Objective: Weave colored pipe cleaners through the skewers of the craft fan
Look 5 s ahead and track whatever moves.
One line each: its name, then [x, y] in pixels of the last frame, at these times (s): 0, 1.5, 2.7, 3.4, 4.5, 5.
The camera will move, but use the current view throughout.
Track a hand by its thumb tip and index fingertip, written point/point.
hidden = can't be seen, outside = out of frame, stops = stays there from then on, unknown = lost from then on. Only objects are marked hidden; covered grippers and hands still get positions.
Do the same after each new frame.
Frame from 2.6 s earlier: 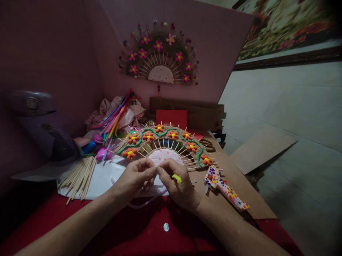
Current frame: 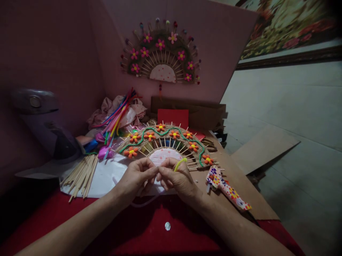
yellow pipe cleaner: [178, 164] [158, 168] [158, 167] [157, 169] [182, 162] [157, 170]
left hand: [161, 165]/[154, 172] [154, 164]/[155, 166] [159, 168]/[156, 171] [156, 172]/[155, 175] [152, 177]/[150, 181] [159, 169]/[155, 173]
right hand: [159, 167]/[161, 173] [162, 170]/[160, 173] [164, 171]/[159, 173] [162, 173]/[157, 176] [157, 174]/[154, 177] [160, 171]/[157, 174]

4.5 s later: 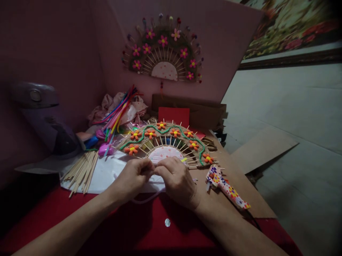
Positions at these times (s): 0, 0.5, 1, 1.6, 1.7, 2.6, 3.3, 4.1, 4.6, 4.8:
yellow pipe cleaner: [183, 160] [158, 167] [182, 159] [158, 169] [159, 167] [157, 166] [158, 165] [156, 168] [157, 167] [156, 165]
left hand: [153, 174]/[151, 178] [160, 166]/[156, 170] unknown

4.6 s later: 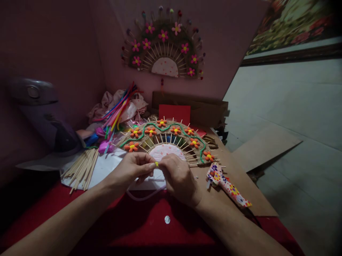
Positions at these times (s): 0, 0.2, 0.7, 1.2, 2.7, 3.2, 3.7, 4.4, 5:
left hand: [157, 164]/[155, 168] [158, 162]/[153, 166] [151, 171]/[150, 175] [159, 163]/[155, 165] [158, 169]/[155, 170] [158, 162]/[156, 164] [161, 171]/[158, 171] [158, 164]/[159, 162] [157, 164]/[156, 164]
right hand: [162, 167]/[158, 171] [160, 167]/[155, 169] [159, 169]/[156, 173] [163, 167]/[157, 167] [160, 163]/[162, 164] [157, 167]/[156, 174] [163, 160]/[164, 163] [158, 169]/[159, 176] [159, 166]/[157, 170]

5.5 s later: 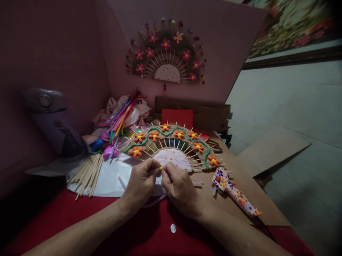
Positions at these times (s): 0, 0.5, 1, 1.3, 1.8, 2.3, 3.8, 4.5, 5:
left hand: [160, 169]/[161, 171] [162, 167]/[161, 168] [161, 160]/[157, 165] [161, 167]/[159, 170] [166, 167]/[160, 171] [165, 167]/[163, 168] [160, 169]/[161, 171] [162, 166]/[159, 170] [160, 173]/[161, 178]
right hand: [164, 172]/[162, 179] [165, 168]/[163, 175] [166, 168]/[162, 172] [166, 177]/[161, 181] [164, 168]/[165, 174] [164, 171]/[163, 178] [165, 170]/[164, 176] [162, 174]/[161, 180] [163, 170]/[167, 180]

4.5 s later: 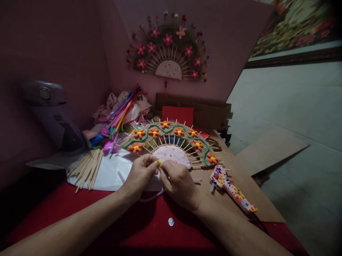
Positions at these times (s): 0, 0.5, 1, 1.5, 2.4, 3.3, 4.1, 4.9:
yellow pipe cleaner: [159, 162] [159, 163] [159, 164] [159, 165] [145, 147] [161, 163] stops
left hand: [162, 162]/[158, 165] [160, 169]/[160, 173] [164, 168]/[162, 171] [164, 165]/[159, 169] [150, 149]/[147, 151] [160, 164]/[160, 171] [158, 162]/[161, 166] [164, 163]/[163, 165]
right hand: [161, 170]/[161, 175] [163, 165]/[166, 175] [163, 162]/[168, 172] [168, 165]/[162, 163] [163, 171]/[160, 175] [163, 163]/[165, 167] [165, 159]/[163, 167] [164, 161]/[163, 163]

